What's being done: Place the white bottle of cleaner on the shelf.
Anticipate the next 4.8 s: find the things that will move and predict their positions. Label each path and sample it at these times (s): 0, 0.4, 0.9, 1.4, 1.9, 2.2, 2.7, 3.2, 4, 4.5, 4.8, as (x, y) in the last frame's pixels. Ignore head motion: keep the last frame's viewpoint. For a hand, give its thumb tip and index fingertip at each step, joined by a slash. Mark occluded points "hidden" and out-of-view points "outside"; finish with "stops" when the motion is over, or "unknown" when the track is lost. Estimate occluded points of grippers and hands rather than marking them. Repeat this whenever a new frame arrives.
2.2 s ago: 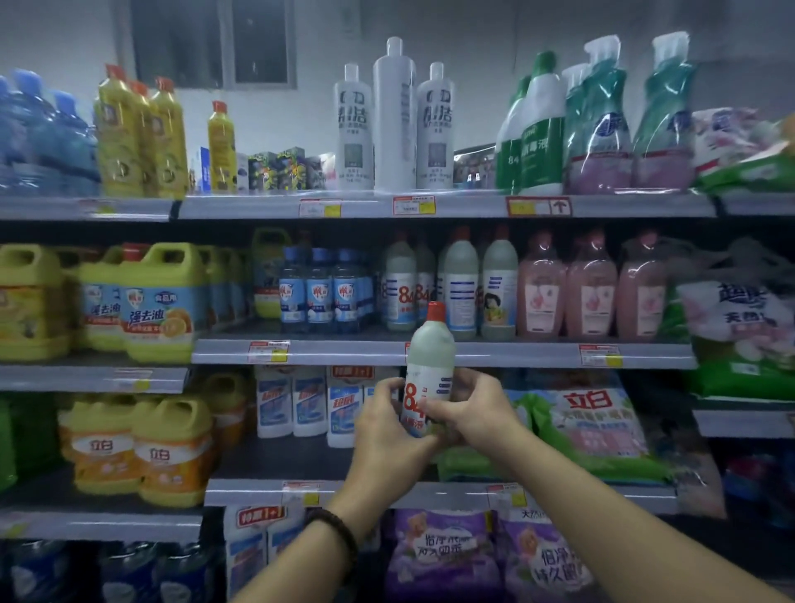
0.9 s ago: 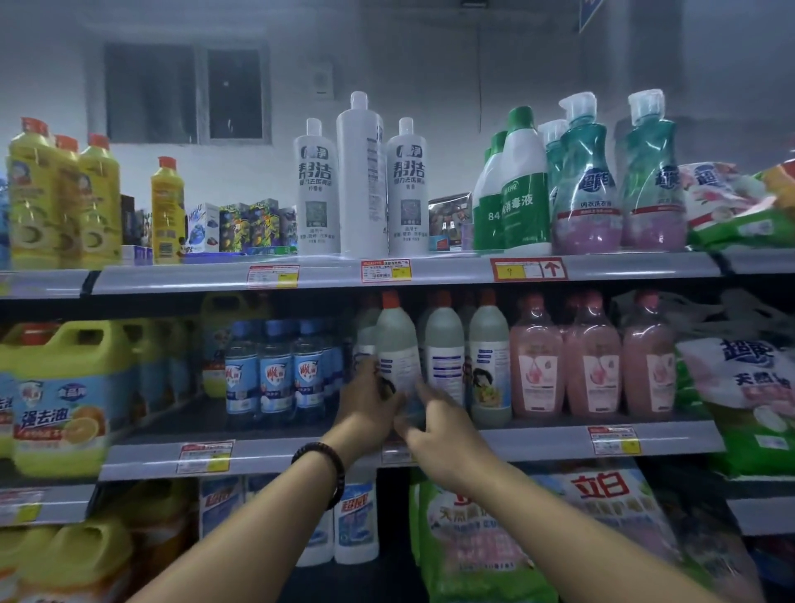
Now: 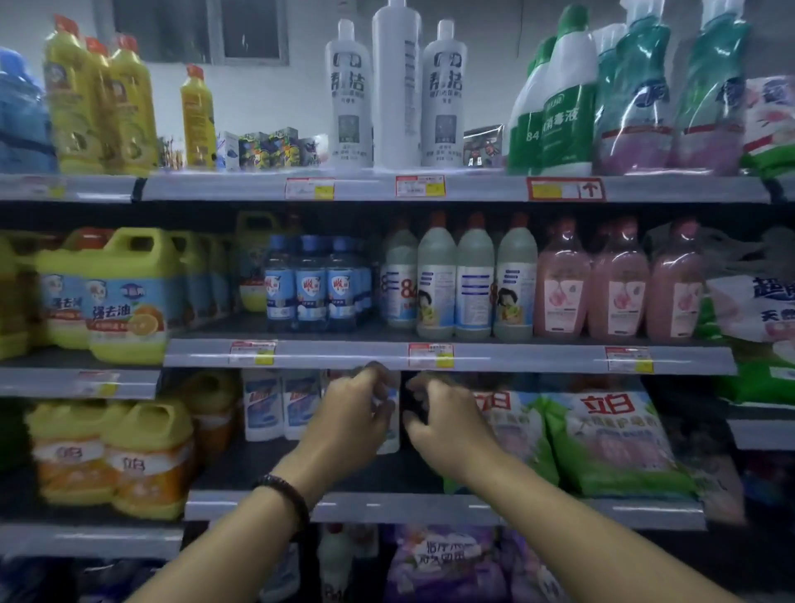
white cleaner bottle with red cap: (334, 563) (334, 563) (334, 563) (330, 567) (333, 566) outside outside (380, 438) (381, 318) (382, 276) (388, 272)
left hand: (388, 402)/(392, 386) outside/(313, 598) outside outside/(332, 586) outside (326, 602)/outside outside (371, 443)/(373, 421) (383, 327)/(381, 319) (391, 305)/(374, 274) (395, 298)/(378, 264)
right hand: (406, 416)/(406, 394) outside outside/(350, 602) outside/(346, 573) (324, 602)/(338, 582) outside outside (379, 514)/(387, 476) (361, 383)/(400, 336) (384, 323)/(400, 289) (388, 338)/(398, 288)

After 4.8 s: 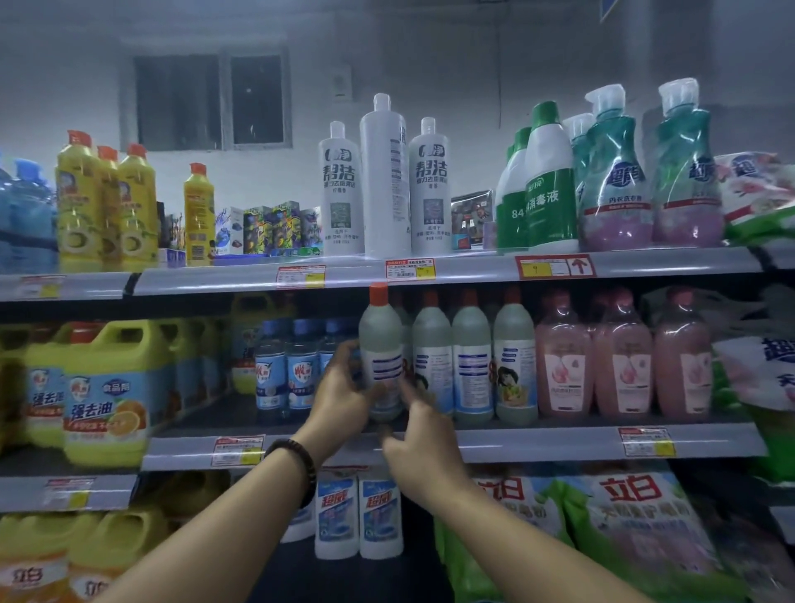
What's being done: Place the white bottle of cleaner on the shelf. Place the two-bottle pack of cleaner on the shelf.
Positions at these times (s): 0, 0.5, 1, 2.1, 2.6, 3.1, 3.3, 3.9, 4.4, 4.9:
left hand: (390, 382)/(371, 346) (401, 382)/(385, 358) (335, 520)/(343, 500) outside outside outside outside outside outside outside
right hand: (384, 429)/(392, 372) (386, 439)/(404, 385) (377, 539)/(378, 489) outside outside outside outside outside outside outside

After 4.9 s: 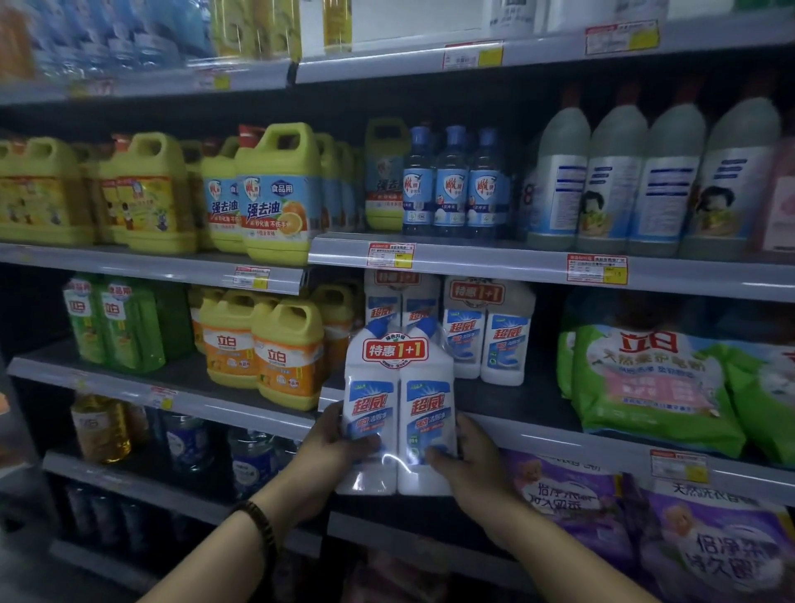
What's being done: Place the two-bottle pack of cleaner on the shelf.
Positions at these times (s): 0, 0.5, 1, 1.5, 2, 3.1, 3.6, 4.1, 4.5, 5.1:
two-bottle pack of white and blue cleaner: (397, 408) (391, 329) (395, 324) stops
left hand: (378, 445)/(369, 417) (376, 347)/(372, 335) (378, 347)/(370, 325) (385, 344)/(374, 326) (410, 383)/(406, 362) outside outside outside outside outside
right hand: (426, 451)/(427, 420) (412, 350)/(419, 339) (405, 371)/(437, 333) (410, 372)/(421, 349) (440, 402)/(440, 381) outside unknown

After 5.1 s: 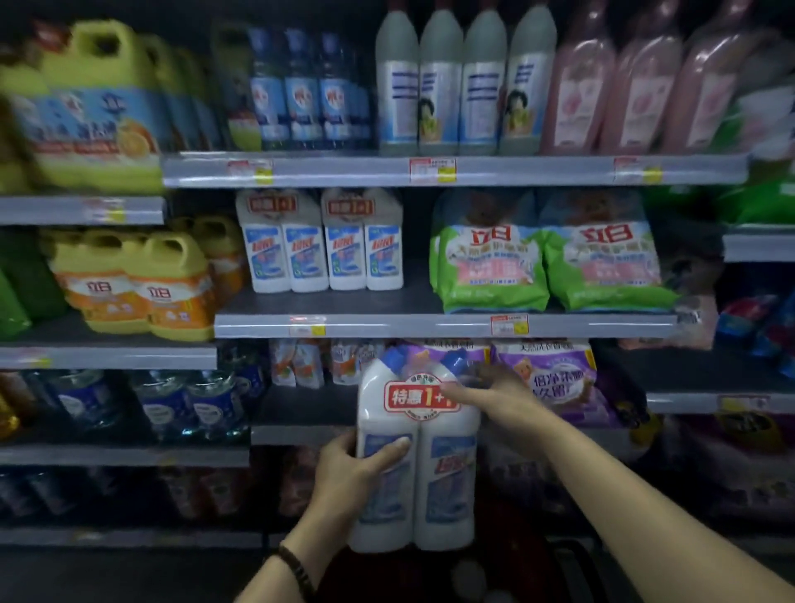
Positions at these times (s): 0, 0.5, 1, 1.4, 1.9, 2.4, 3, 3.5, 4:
two-bottle pack of white and blue cleaner: (416, 450) (381, 358) (366, 319) (362, 307) (368, 286) (371, 258) (368, 256) (374, 256) (373, 242)
left hand: (417, 451)/(398, 439) (369, 341)/(362, 345) (397, 391)/(357, 318) (370, 334)/(353, 304) (339, 294)/(343, 277) (345, 269)/(341, 251) (339, 265)/(338, 245) (349, 268)/(343, 244) (367, 365)/(371, 356)
right hand: (436, 394)/(441, 380) (394, 378)/(400, 362) (363, 344)/(386, 321) (364, 328)/(367, 300) (390, 297)/(389, 280) (391, 264)/(396, 241) (387, 265)/(396, 242) (397, 265)/(403, 245) (401, 351)/(404, 339)

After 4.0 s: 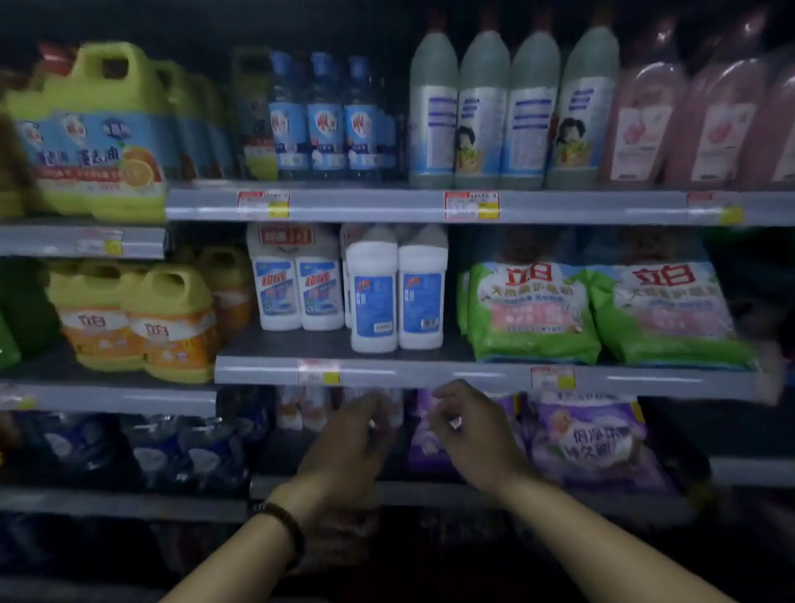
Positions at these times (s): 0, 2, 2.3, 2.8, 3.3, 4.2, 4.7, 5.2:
two-bottle pack of white and blue cleaner: hidden outside outside (442, 520) (390, 420) (317, 345) (283, 362) (274, 313)
left hand: (389, 433)/(394, 423) outside outside (411, 516)/(400, 482) (357, 401)/(336, 382) (362, 412)/(343, 388) (272, 398)/(263, 372) (262, 332)/(262, 319)
right hand: (430, 416)/(433, 402) outside outside/(465, 592) (465, 439)/(471, 377) (414, 431)/(418, 409) (294, 406)/(339, 386) (332, 390)/(335, 368) (308, 354)/(308, 326)

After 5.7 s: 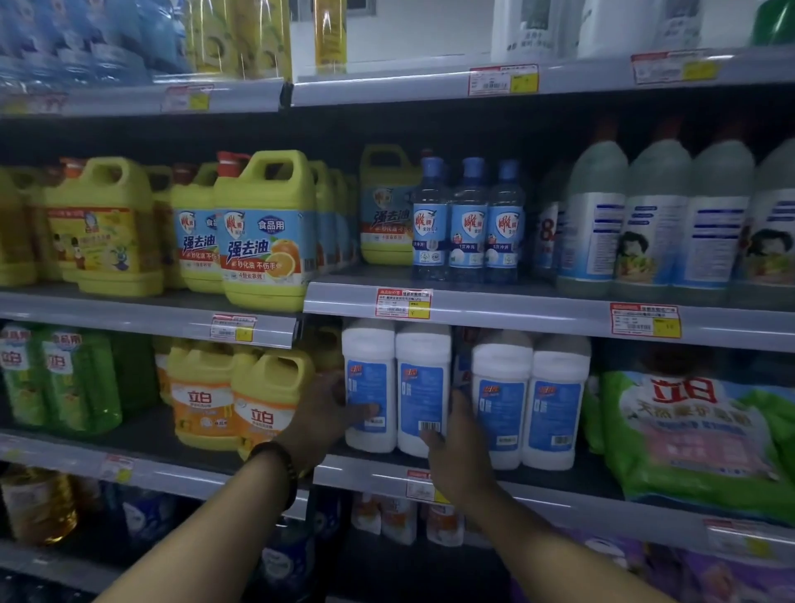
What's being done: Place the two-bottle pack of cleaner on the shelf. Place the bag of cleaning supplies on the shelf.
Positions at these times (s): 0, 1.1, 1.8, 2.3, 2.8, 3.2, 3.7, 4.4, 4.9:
left hand: (377, 411)/(374, 384) outside outside unknown
right hand: (425, 427)/(436, 396) outside outside unknown

